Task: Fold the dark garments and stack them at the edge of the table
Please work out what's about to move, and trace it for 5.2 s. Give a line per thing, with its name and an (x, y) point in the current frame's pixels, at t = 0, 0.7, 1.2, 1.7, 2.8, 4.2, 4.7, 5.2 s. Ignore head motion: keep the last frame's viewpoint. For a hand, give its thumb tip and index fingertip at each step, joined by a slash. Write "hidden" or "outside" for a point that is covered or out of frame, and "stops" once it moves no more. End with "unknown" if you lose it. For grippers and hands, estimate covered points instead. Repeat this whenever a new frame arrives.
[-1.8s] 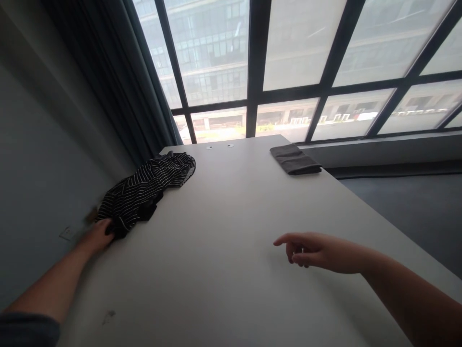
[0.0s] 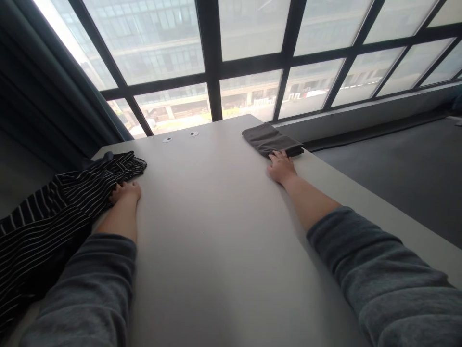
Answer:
dark gray printed T-shirt: (271, 141) (273, 148) outside outside (248, 309) hidden (31, 306) outside
left hand: (135, 181)/(130, 179) (180, 231)/(176, 212) outside outside/(248, 312) (239, 342)/(235, 315) unknown
right hand: (269, 165)/(269, 154) (286, 143)/(274, 128) (360, 325)/(283, 245) (253, 308)/(243, 289) (259, 274)/(231, 261) unknown

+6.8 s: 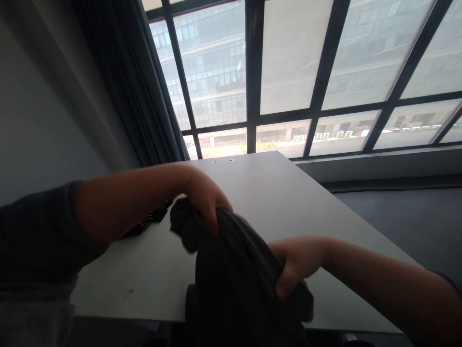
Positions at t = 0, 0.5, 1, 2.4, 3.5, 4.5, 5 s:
dark gray printed T-shirt: (237, 275) (180, 204) (166, 187) (158, 195) stops
right hand: (279, 308)/(257, 291) (273, 208)/(269, 208) (271, 226)/(268, 229) (253, 238)/(246, 227) unknown

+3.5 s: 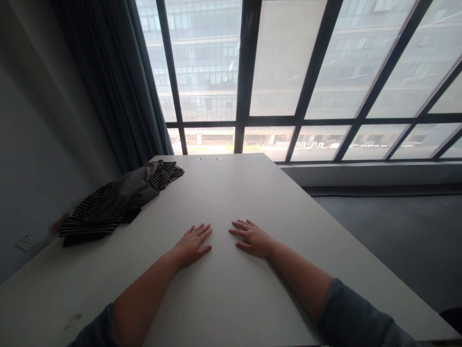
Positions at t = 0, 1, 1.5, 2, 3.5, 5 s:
dark gray printed T-shirt: (126, 193) (126, 193) (126, 193) (126, 193) (132, 186) (174, 182)
left hand: (210, 247)/(214, 230) (209, 247)/(213, 230) (210, 246)/(214, 230) (210, 247)/(213, 230) (115, 199)/(106, 197) unknown

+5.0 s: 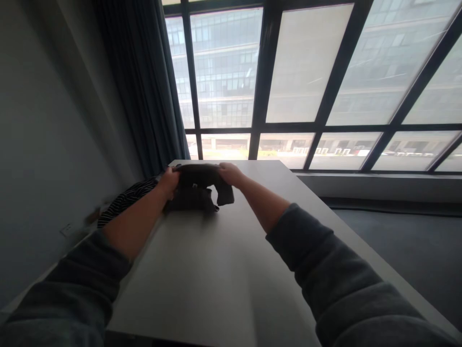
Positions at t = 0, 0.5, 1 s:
dark gray printed T-shirt: (196, 188) (209, 172) (240, 216)
right hand: (217, 169)/(217, 173) (280, 124)/(277, 100) (357, 99)/(344, 115)

